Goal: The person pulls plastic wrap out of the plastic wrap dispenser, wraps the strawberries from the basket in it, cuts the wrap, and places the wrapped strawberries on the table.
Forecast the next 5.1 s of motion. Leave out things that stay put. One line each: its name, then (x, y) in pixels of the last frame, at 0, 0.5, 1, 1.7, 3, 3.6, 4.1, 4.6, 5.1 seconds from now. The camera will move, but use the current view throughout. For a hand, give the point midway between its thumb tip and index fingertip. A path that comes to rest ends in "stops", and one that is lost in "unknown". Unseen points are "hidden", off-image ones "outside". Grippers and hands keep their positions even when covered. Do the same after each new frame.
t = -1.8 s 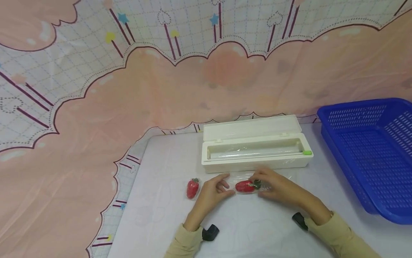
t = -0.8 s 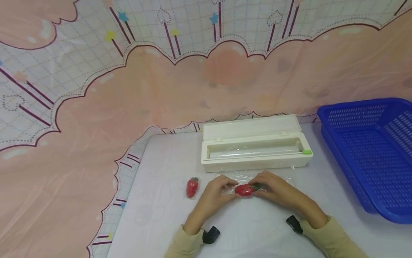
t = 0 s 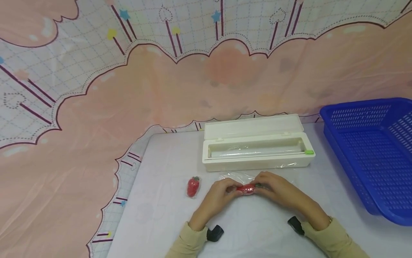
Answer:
left hand: (238, 190) (239, 190) (239, 190) (242, 192) (241, 189) (239, 189) (246, 193) (246, 194) (242, 188)

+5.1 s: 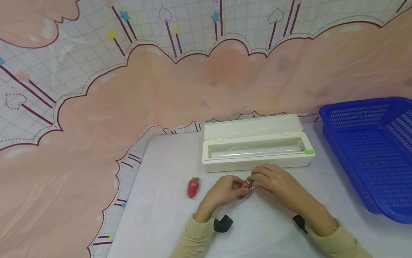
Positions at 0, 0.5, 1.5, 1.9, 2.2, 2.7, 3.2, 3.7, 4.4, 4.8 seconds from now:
red strawberry in clear plastic wrap: (244, 188) (248, 183) (255, 181) (256, 177) (253, 173) (253, 170) (253, 170) (250, 168) (245, 178) (244, 184)
left hand: (242, 188) (245, 184) (252, 182) (253, 178) (250, 174) (247, 170) (250, 172) (247, 169) (242, 173) (241, 184)
right hand: (248, 183) (250, 172) (255, 170) (252, 172) (252, 168) (251, 169) (250, 170) (249, 171) (243, 181) (243, 185)

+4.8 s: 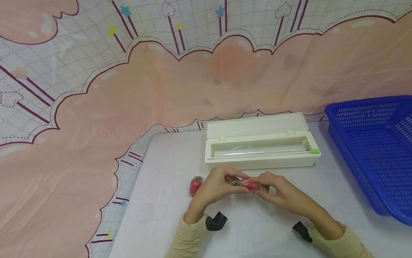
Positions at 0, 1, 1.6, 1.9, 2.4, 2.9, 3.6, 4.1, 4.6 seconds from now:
red strawberry in clear plastic wrap: (248, 184) (248, 175) (256, 179) (259, 177) (259, 171) (260, 173) (261, 169) (261, 171) (257, 171)
left hand: (245, 184) (244, 175) (250, 180) (253, 179) (253, 172) (254, 175) (257, 173) (259, 176) (253, 174)
right hand: (247, 185) (256, 169) (256, 169) (259, 168) (259, 165) (255, 169) (257, 167) (256, 167) (257, 170)

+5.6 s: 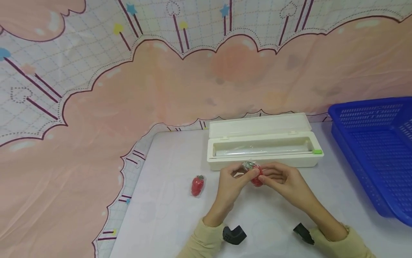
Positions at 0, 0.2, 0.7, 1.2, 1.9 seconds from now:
red strawberry in clear plastic wrap: (255, 174) (255, 173) (254, 174) (239, 179) hidden
left hand: (253, 168) (253, 168) (248, 171) (233, 175) unknown

